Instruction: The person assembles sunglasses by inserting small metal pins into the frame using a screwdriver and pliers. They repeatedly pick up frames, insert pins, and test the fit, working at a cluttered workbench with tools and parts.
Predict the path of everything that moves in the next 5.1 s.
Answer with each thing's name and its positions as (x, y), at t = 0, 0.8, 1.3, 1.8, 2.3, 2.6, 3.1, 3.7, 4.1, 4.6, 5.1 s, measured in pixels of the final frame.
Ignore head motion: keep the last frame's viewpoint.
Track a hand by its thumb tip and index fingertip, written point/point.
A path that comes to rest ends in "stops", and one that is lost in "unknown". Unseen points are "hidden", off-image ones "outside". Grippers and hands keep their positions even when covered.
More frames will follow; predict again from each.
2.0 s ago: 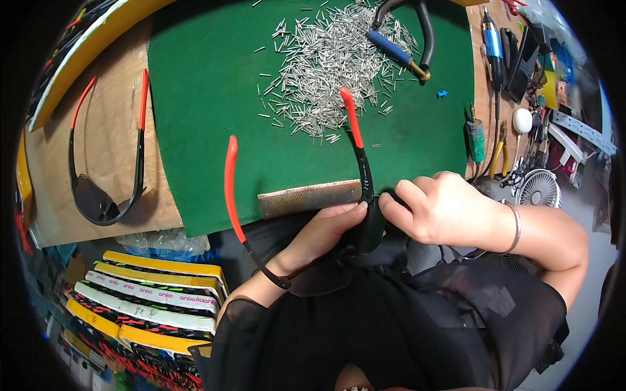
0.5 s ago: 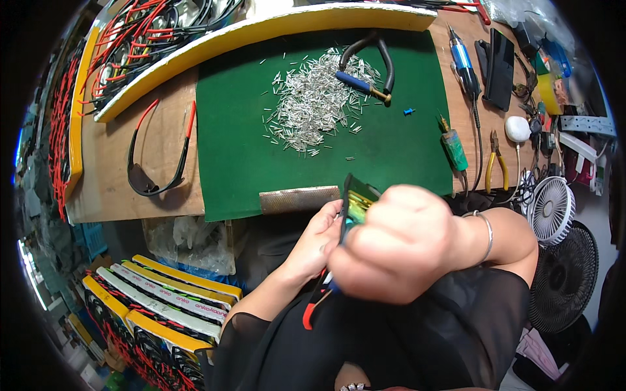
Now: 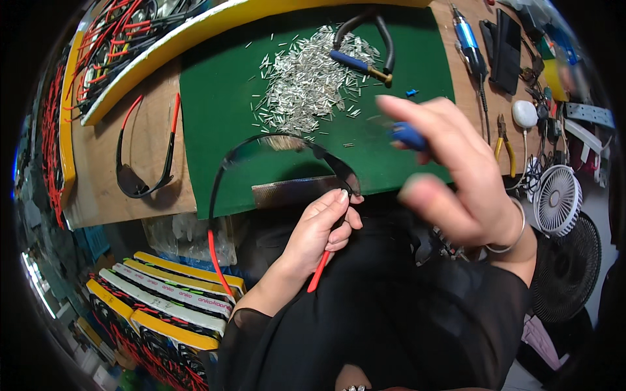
black sunglasses with red tips: (284, 152) (292, 163) (300, 179) (306, 182) (304, 200) (299, 196) (300, 194) (302, 186) (304, 184) stops
blue-handled screwdriver: (411, 137) (382, 201) (379, 195) (373, 196) (372, 195) (371, 192) (373, 191) (375, 190) (376, 191) (385, 193) (383, 193)
right hand: (407, 180)/(400, 115) (386, 207)/(384, 196) (382, 200)/(388, 195) (378, 197)/(390, 199) (383, 202)/(381, 189) (378, 199)/(382, 188) (378, 199)/(388, 189) (380, 193)/(396, 194) (383, 202)/(395, 189) (382, 201)/(396, 189) (379, 199)/(397, 194)

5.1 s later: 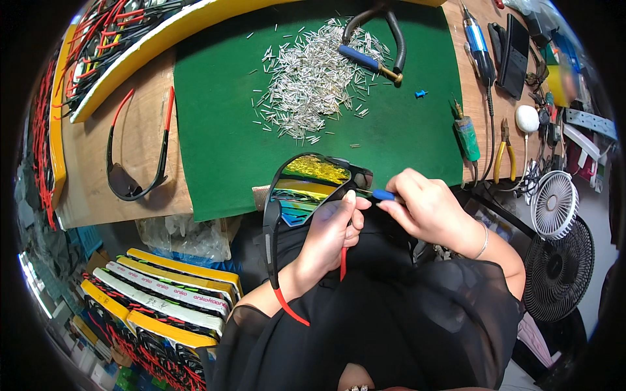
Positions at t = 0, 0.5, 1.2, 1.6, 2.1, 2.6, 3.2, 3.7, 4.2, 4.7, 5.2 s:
black sunglasses with red tips: (306, 182) (308, 181) (308, 179) (308, 178) (306, 177) (307, 177) (307, 177) (304, 179) (300, 181) (296, 183) (333, 232)
blue-handled screwdriver: (385, 195) (384, 194) (387, 196) (388, 197) (381, 194) (388, 195) (390, 196) (382, 195) (392, 197) (393, 214) (392, 219)
right hand: (382, 202)/(399, 196) (385, 203)/(395, 185) (386, 205)/(398, 193) (384, 204)/(399, 194) (387, 205)/(396, 188) (384, 207)/(399, 191) (385, 200)/(402, 193) (386, 203)/(399, 192) (385, 201)/(401, 195) (387, 223)/(404, 209) (382, 225)/(393, 212)

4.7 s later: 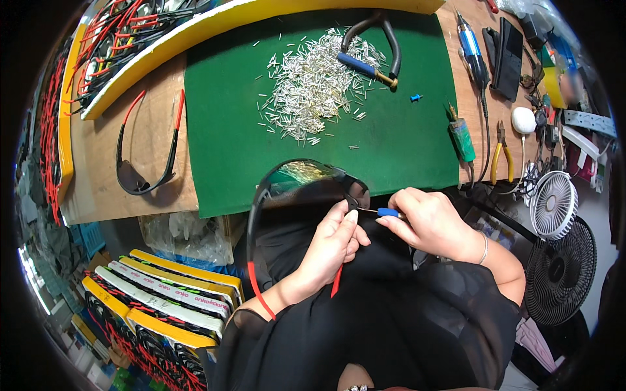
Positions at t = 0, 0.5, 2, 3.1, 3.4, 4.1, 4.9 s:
black sunglasses with red tips: (298, 184) (332, 230) (325, 181) (285, 198) (293, 195) (297, 203) (330, 189)
blue-handled screwdriver: (390, 212) (387, 215) (406, 186) (404, 117) stops
yellow-handled pliers: (502, 151) (502, 151) (502, 151) (390, 221) (372, 215) (372, 217) (503, 146)
left hand: (354, 210)/(364, 206) (339, 202)/(351, 214) (346, 197)/(354, 205) (323, 180)/(339, 183) (320, 182)/(336, 184) (298, 177)/(314, 183) (345, 190)/(359, 198)
right hand: (385, 222)/(402, 209) (380, 224)/(391, 211) (403, 192)/(412, 177) (393, 233)/(393, 201) (370, 226)/(366, 197) (373, 230)/(370, 205) (493, 152)/(510, 137)

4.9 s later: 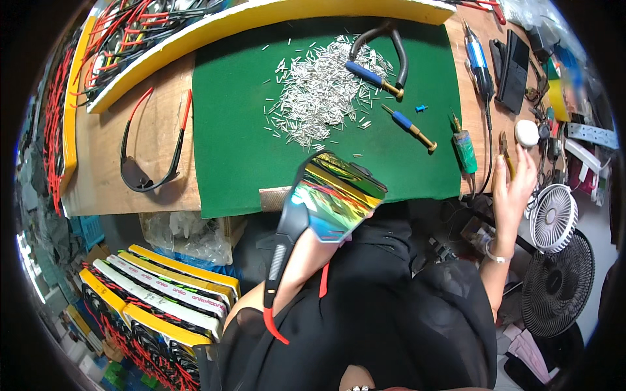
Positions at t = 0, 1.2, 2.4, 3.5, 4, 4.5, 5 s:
black sunglasses with red tips: (333, 195) (360, 190) (262, 189) (311, 189) (305, 173) (308, 174) (317, 163)
green corded soldering tool: (464, 152) (464, 152) (353, 175) (412, 177) (411, 221) (394, 208) (392, 204)
left hand: (347, 197)/(361, 205) (355, 213)/(366, 211) (312, 196)/(327, 207) (340, 192)/(353, 208) (342, 186)/(356, 200) stops
right hand: (497, 164)/(514, 149) (380, 190)/(375, 188) (360, 192)/(358, 157) (399, 186)/(390, 158) (407, 227)/(381, 206) (390, 214)/(374, 197) (384, 212)/(375, 193)

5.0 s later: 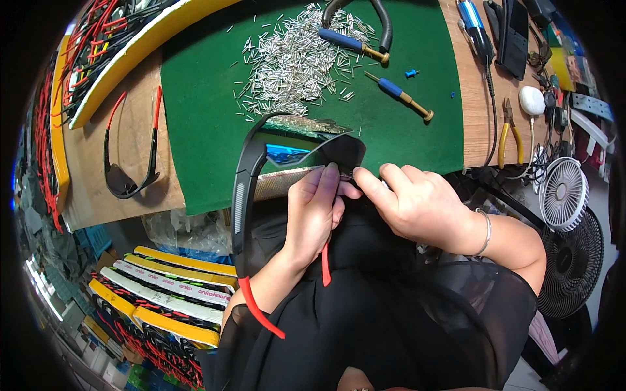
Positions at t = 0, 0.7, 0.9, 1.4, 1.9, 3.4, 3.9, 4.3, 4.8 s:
black sunglasses with red tips: (298, 145) (308, 140) (303, 132) (358, 151) (307, 135) (134, 200) outside outside outside
black sunglasses with red tips: (122, 183) (122, 183) (122, 183) (122, 183) (122, 183) (128, 192) outside outside outside
green corded soldering tool: (384, 185) hidden hidden hidden (466, 101) stops
left hand: (330, 167)/(348, 185) (330, 166)/(347, 186) (324, 162)/(342, 181) (341, 192)/(353, 170) (341, 188)/(345, 163) (117, 181)/(132, 174) (138, 156)/(147, 139) (152, 177)/(157, 162) (150, 168)/(157, 152)
right hand: (377, 193)/(365, 173) (374, 192)/(356, 168) (381, 190)/(362, 167) (434, 105)/(445, 68) (348, 147)/(342, 140) (157, 188)/(149, 181) outside outside outside

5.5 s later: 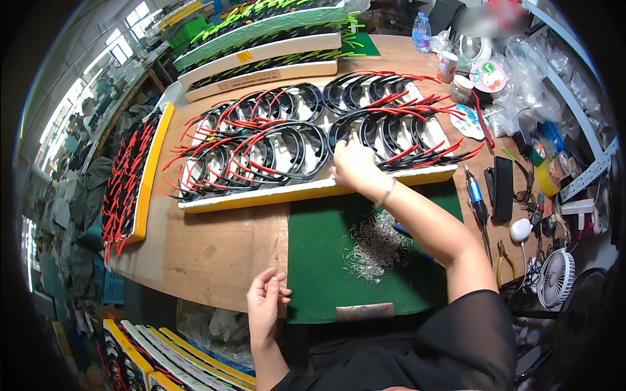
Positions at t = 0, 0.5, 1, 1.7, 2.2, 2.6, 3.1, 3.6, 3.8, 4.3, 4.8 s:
black sunglasses with red tips: (311, 100) (307, 97) (297, 90) (245, 90) (276, 280) (277, 266) stops
black sunglasses with red tips: (306, 102) (304, 96) (295, 92) (245, 112) (274, 281) (311, 295) (400, 328) (395, 330) (399, 338) (400, 341) (370, 347)
left hand: (275, 277)/(276, 268) (313, 117)/(304, 109) (305, 109)/(299, 108) (227, 146)/(231, 135) (246, 296)/(250, 285) (277, 315)/(282, 311) (361, 325)/(370, 319) (397, 297)/(399, 290) (405, 308)/(411, 305) (401, 309)/(414, 310) (392, 316)/(400, 323)
right hand: (337, 171)/(343, 155) (381, 295)/(380, 291) (385, 297)/(381, 291) (389, 290)/(386, 287) (388, 288)/(386, 286) (397, 282)/(391, 282) (450, 310)/(445, 308) (430, 353)/(418, 340) (413, 291)/(411, 280) (406, 295)/(408, 292) (428, 263)/(434, 256)

